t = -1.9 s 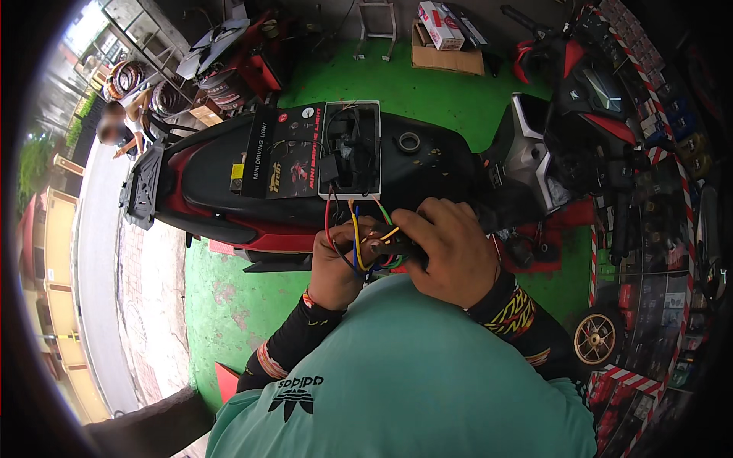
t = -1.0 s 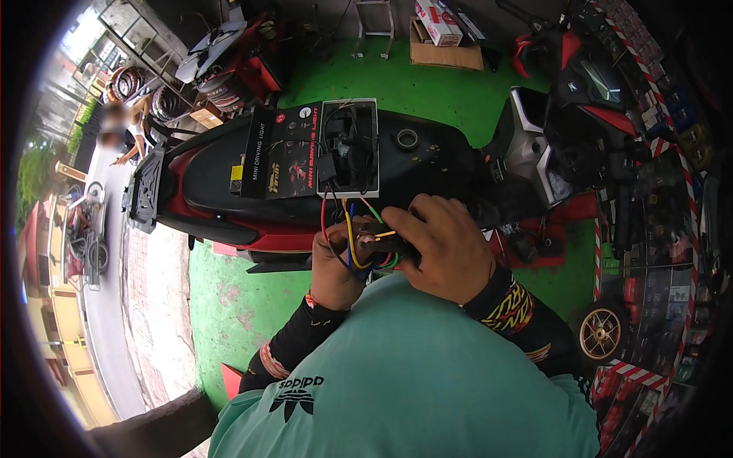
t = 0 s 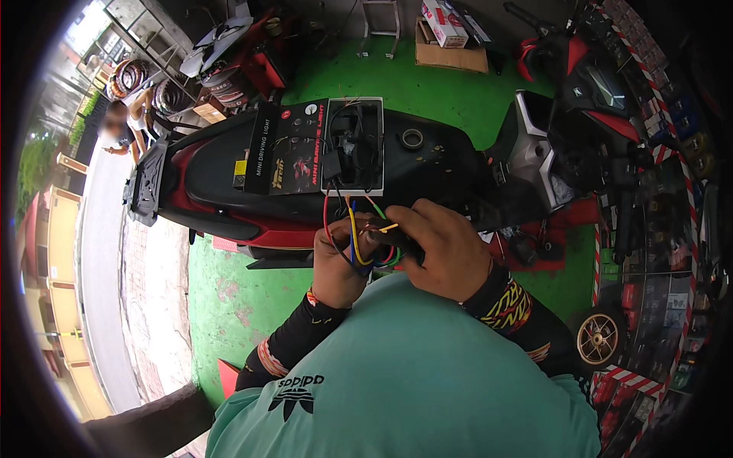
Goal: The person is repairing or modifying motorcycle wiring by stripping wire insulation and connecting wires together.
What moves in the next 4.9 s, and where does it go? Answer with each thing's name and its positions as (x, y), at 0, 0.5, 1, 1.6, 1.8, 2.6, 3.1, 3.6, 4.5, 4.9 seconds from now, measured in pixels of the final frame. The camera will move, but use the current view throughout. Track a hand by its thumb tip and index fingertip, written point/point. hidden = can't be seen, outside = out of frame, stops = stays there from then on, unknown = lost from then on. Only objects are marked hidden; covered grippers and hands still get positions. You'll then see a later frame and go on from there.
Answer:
multicolored wire harness: (362, 240) (363, 241) (387, 235) (356, 215) (358, 227) (344, 250) (335, 256) (312, 260) (291, 288) (299, 285)
black wire stripper pliers: (397, 242) (401, 239) (433, 240) (466, 208) (460, 193) (424, 149) (416, 132) (429, 126) (312, 266) (317, 267)
left hand: (375, 235)/(379, 228) (377, 234)/(379, 229) (404, 225)/(398, 232) (364, 205)/(364, 209) (357, 207)/(362, 211) (344, 235)/(347, 228) (335, 241)/(338, 234) (304, 244)/(312, 235) (289, 274)/(293, 265) (299, 275)/(296, 268)
right hand: (407, 256)/(392, 211) (409, 255)/(392, 210) (422, 259)/(404, 219) (468, 220)/(472, 183) (450, 204)/(466, 173) (420, 167)/(428, 126) (417, 152)/(427, 119) (420, 137)/(433, 113) (340, 271)/(288, 247) (346, 273)/(288, 246)

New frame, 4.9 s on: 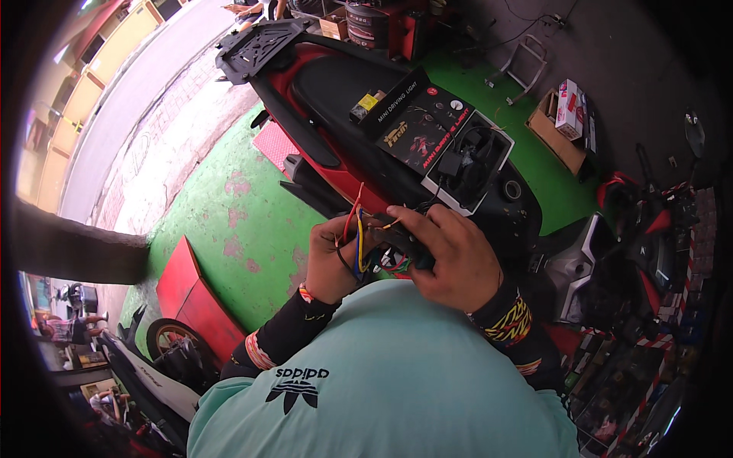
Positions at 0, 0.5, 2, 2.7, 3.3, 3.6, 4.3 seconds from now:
multicolored wire harness: (368, 243) (376, 245) (392, 240) (389, 239) (402, 242) (413, 242) (397, 232)
black wire stripper pliers: (403, 240) (411, 243) (430, 242) (428, 241) (440, 248) (451, 245) (538, 206)
left hand: (377, 235)/(375, 226) (388, 236)/(391, 228) (403, 229)/(407, 221) (397, 226)/(399, 216) (416, 224)/(414, 224) (429, 227)/(423, 232) (404, 209)/(406, 213)
right hand: (418, 262)/(397, 206) (425, 264)/(406, 209) (438, 260)/(426, 202) (439, 258)/(424, 201) (434, 272)/(428, 213) (452, 273)/(448, 221) (528, 215)/(551, 185)

